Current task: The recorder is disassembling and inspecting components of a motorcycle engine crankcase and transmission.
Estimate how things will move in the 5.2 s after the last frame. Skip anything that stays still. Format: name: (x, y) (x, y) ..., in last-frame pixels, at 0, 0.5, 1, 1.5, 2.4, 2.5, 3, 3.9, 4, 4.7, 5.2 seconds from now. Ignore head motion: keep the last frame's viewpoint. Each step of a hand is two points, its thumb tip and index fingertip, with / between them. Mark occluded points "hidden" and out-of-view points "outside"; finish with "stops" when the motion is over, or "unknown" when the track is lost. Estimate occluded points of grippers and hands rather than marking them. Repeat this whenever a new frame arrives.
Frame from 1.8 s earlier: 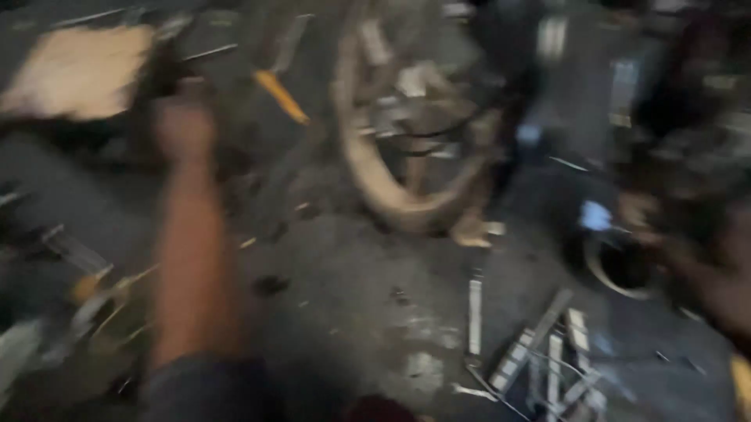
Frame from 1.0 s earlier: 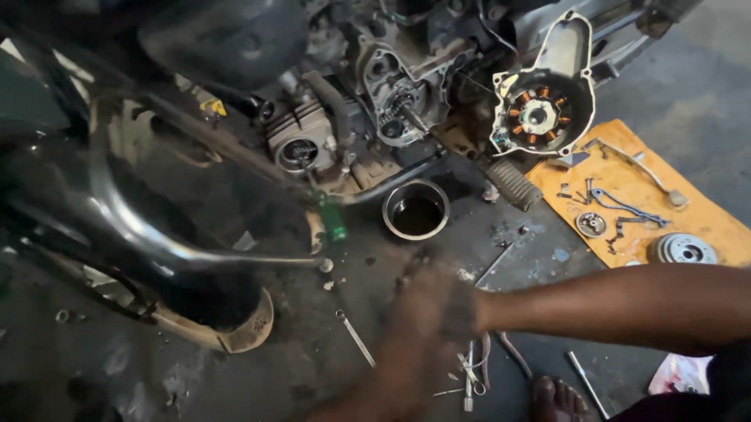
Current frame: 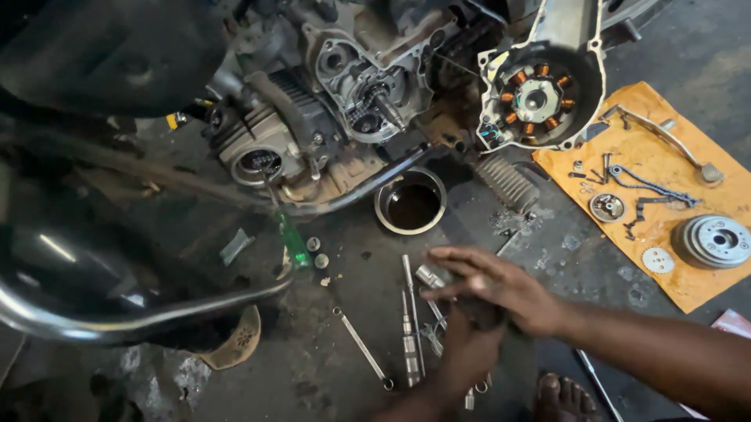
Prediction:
dark grey rag: (479, 309) (470, 278) (511, 218) (484, 252) (483, 251) (478, 261) (483, 261) (479, 267) stops
left hand: (517, 334)/(517, 308) (474, 315)/(470, 304) (404, 137)/(401, 130) (401, 72)/(392, 65) (439, 131)/(424, 129) (450, 103)/(419, 84) (408, 65)/(397, 62) (419, 80)/(411, 72) (417, 81)/(406, 62) (418, 83)/(412, 68) (420, 80)/(414, 68)
right hand: (477, 277)/(440, 253) (463, 258)/(455, 229) (498, 221)/(508, 195) (466, 256)/(462, 227) (468, 264)/(461, 239) (465, 270)/(456, 247) (468, 272)/(460, 247) (470, 277)/(459, 252) (473, 277)/(461, 252) (479, 281)/(461, 256) (474, 281)/(458, 259)

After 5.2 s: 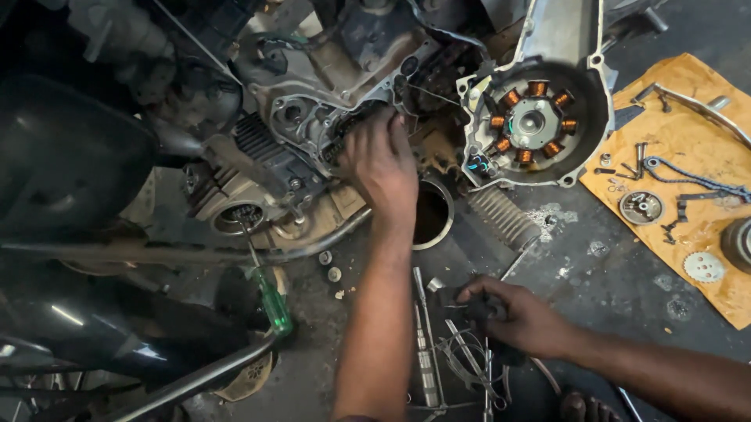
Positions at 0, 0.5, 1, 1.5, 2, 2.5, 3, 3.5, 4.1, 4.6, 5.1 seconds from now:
dark grey rag: (487, 314) (488, 315) (486, 318) (488, 320) (488, 322) (486, 322) (488, 322) (486, 319) (485, 328) stops
left hand: (400, 120)/(391, 109) (401, 123)/(392, 108) (412, 132)/(406, 114) (403, 119)/(388, 104) (410, 125)/(405, 117) (412, 118)/(392, 102) (405, 122)/(403, 112) (412, 128)/(408, 114) (384, 159)/(380, 153) (419, 162)/(392, 125) (418, 160)/(399, 115)
right hand: (481, 326)/(462, 302) (483, 327)/(463, 301) (480, 331)/(464, 304) (482, 334)/(465, 308) (485, 334)/(466, 310) (485, 334)/(464, 311) (489, 334)/(466, 309) (486, 331)/(464, 307) (480, 341)/(462, 310) (479, 341)/(465, 314) (478, 345)/(464, 317)

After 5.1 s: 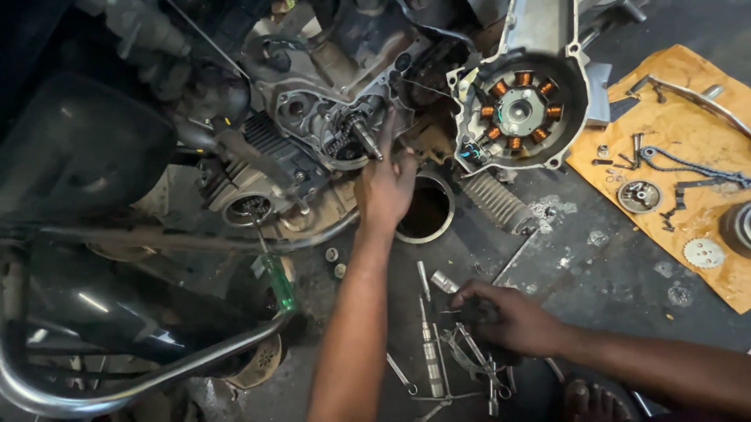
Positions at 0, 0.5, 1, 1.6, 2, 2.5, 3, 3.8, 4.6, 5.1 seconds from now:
left hand: (408, 154)/(387, 111) (411, 154)/(383, 109) (406, 155)/(377, 115) (407, 153)/(380, 117) (410, 151)/(381, 116) (410, 149)/(384, 116) (409, 148)/(388, 114) (408, 147)/(396, 120) (422, 161)/(409, 158) (412, 143)/(387, 103)

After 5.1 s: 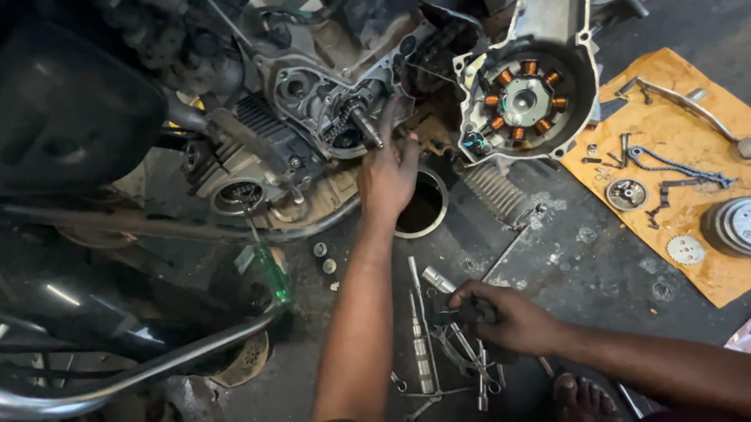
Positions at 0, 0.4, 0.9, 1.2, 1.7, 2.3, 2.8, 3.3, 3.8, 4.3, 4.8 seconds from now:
left hand: (412, 140)/(388, 98) (414, 141)/(384, 96) (415, 139)/(389, 97) (417, 138)/(390, 100) (414, 140)/(387, 96) (415, 138)/(399, 103) (418, 138)/(394, 99) (415, 136)/(393, 99) (410, 136)/(389, 109) (398, 115)/(392, 116) (408, 109)/(402, 110)

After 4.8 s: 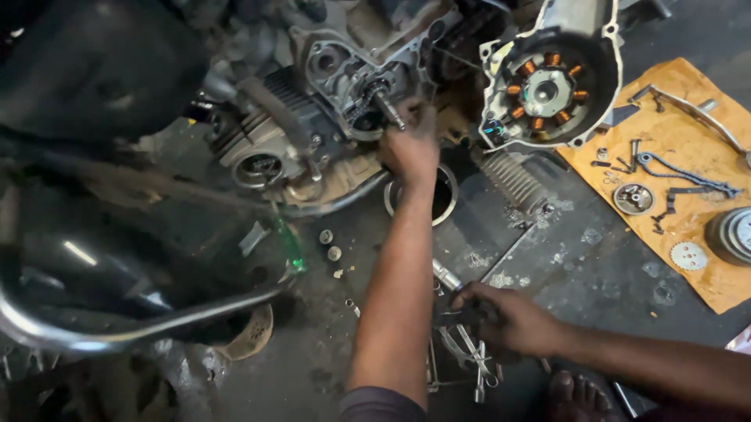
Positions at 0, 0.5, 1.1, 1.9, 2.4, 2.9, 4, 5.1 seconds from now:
left hand: (425, 104)/(419, 105) (405, 139)/(403, 133) (417, 95)/(410, 93) (403, 119)/(405, 121) (422, 91)/(411, 87) (412, 98)/(412, 96) (435, 114)/(423, 78) (395, 155)/(378, 121)

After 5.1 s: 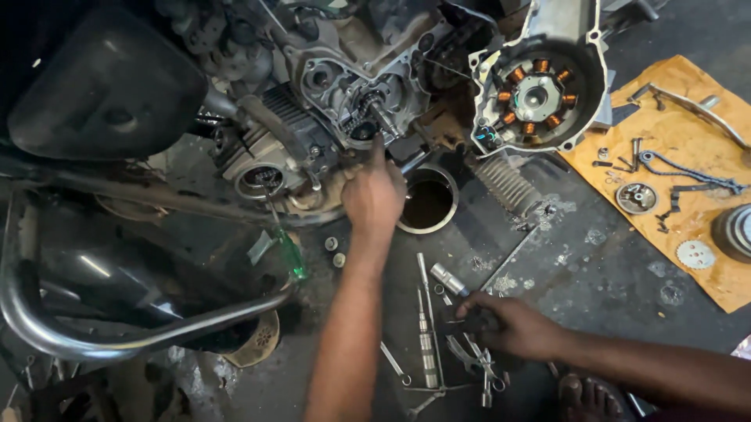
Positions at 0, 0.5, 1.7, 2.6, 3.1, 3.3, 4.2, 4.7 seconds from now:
dark grey rag: (480, 322) (480, 327) (466, 309) (415, 370) (450, 332) (498, 343) (485, 343) (455, 303)
left hand: (393, 166)/(376, 134) (408, 162)/(402, 135) (483, 350)/(441, 285) (437, 389)/(431, 365) (462, 352)/(446, 316) (490, 370)/(482, 322) (504, 355)/(483, 330) (455, 299)/(459, 295)
right hand: (483, 339)/(463, 316) (482, 345)/(461, 320) (460, 285)/(433, 281) (406, 85)/(415, 103) (465, 258)/(475, 269) (512, 372)/(494, 356) (523, 244)/(532, 225) (500, 260)/(500, 249)

